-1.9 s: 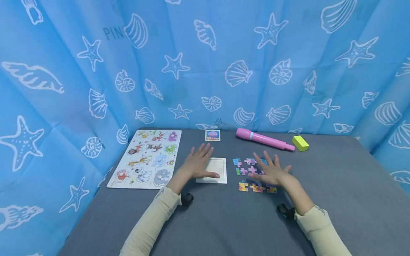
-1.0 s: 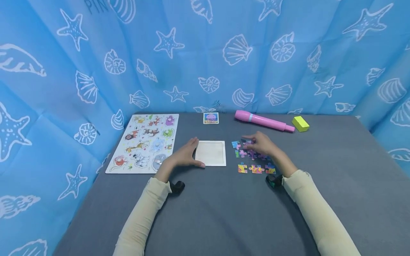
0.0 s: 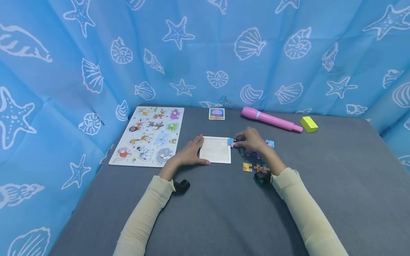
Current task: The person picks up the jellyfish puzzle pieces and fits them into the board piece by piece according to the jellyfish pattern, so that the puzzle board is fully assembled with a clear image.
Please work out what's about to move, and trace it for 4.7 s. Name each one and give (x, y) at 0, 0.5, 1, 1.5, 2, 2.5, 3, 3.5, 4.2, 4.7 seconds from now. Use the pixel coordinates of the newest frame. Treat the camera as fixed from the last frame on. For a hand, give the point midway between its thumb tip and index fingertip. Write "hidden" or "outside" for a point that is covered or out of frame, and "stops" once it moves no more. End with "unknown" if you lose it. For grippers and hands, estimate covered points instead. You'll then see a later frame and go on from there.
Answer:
blue and pink corner puzzle piece: (232, 142) (210, 142) (207, 142) (211, 142) stops
pink jellyfish head puzzle piece: (256, 143) (256, 143) (256, 143) (256, 143) (256, 143) (256, 142) (254, 138) (223, 139) (218, 142) (218, 142)
right hand: (238, 142) (217, 141) (213, 141) (243, 134) (266, 140) (264, 141) (261, 139) (230, 140) (223, 141) (222, 143)

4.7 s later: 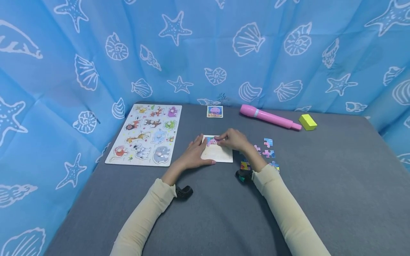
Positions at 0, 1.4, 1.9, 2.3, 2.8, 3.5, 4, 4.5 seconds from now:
light blue and pink corner puzzle piece: (268, 142) (268, 142) (269, 143) (269, 143) (267, 140) (227, 141) stops
right hand: (220, 141) (274, 139) (277, 143) (276, 144) (274, 141) (234, 142) (229, 142) (230, 142)

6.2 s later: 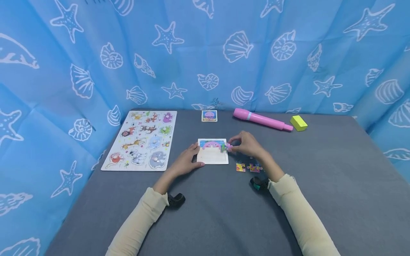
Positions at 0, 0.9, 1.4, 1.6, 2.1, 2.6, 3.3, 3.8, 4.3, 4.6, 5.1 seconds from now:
green and pink puzzle piece: (226, 147) (205, 149) stops
pink cross-shaped puzzle piece: (250, 152) (250, 152) (250, 152) (250, 152) (250, 152) (250, 152) (250, 152) (250, 152) (250, 150) (233, 144) (212, 149)
right hand: (232, 148) (210, 148) (209, 145) (209, 145) (210, 146) (234, 141) (258, 152) (257, 154) (256, 151) (239, 145) (219, 150)

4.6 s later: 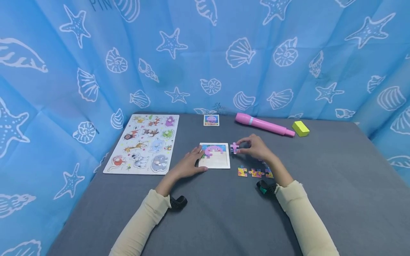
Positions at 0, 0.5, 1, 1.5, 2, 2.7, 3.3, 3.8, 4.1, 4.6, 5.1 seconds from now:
pink cross-shaped puzzle piece: (234, 148) (214, 153) stops
pink and blue edge puzzle piece: (264, 159) (264, 159) (264, 159) (264, 159) (264, 159) (264, 159) (265, 159) (263, 156) (248, 145) (223, 152) (221, 152)
right hand: (241, 149) (220, 154) (218, 153) (217, 155) (225, 147) (272, 154) (273, 159) (271, 156) (255, 148) (231, 153) (227, 154)

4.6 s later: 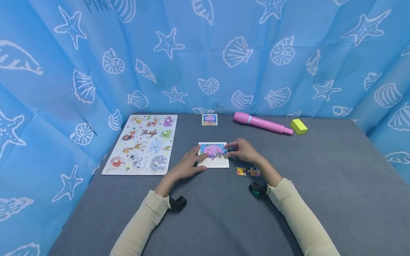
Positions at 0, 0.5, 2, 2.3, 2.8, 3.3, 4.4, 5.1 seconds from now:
yellow and orange corner puzzle piece: (242, 171) (242, 171) (242, 171) (242, 171) (242, 171) (240, 169) (205, 162) (204, 161)
right hand: (230, 153) (226, 153) (224, 153) (229, 151) (248, 167) (248, 168) (212, 162) (207, 160)

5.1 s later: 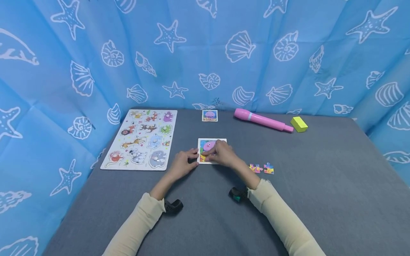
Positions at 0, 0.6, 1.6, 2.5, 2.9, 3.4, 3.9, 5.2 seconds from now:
orange and pink edge puzzle piece: (256, 168) (256, 168) (256, 168) (256, 169) (256, 167) (239, 156) (217, 156) (212, 157)
right hand: (207, 157) (208, 157) (254, 155) (262, 170) (263, 168) (245, 157) (225, 156) (216, 157)

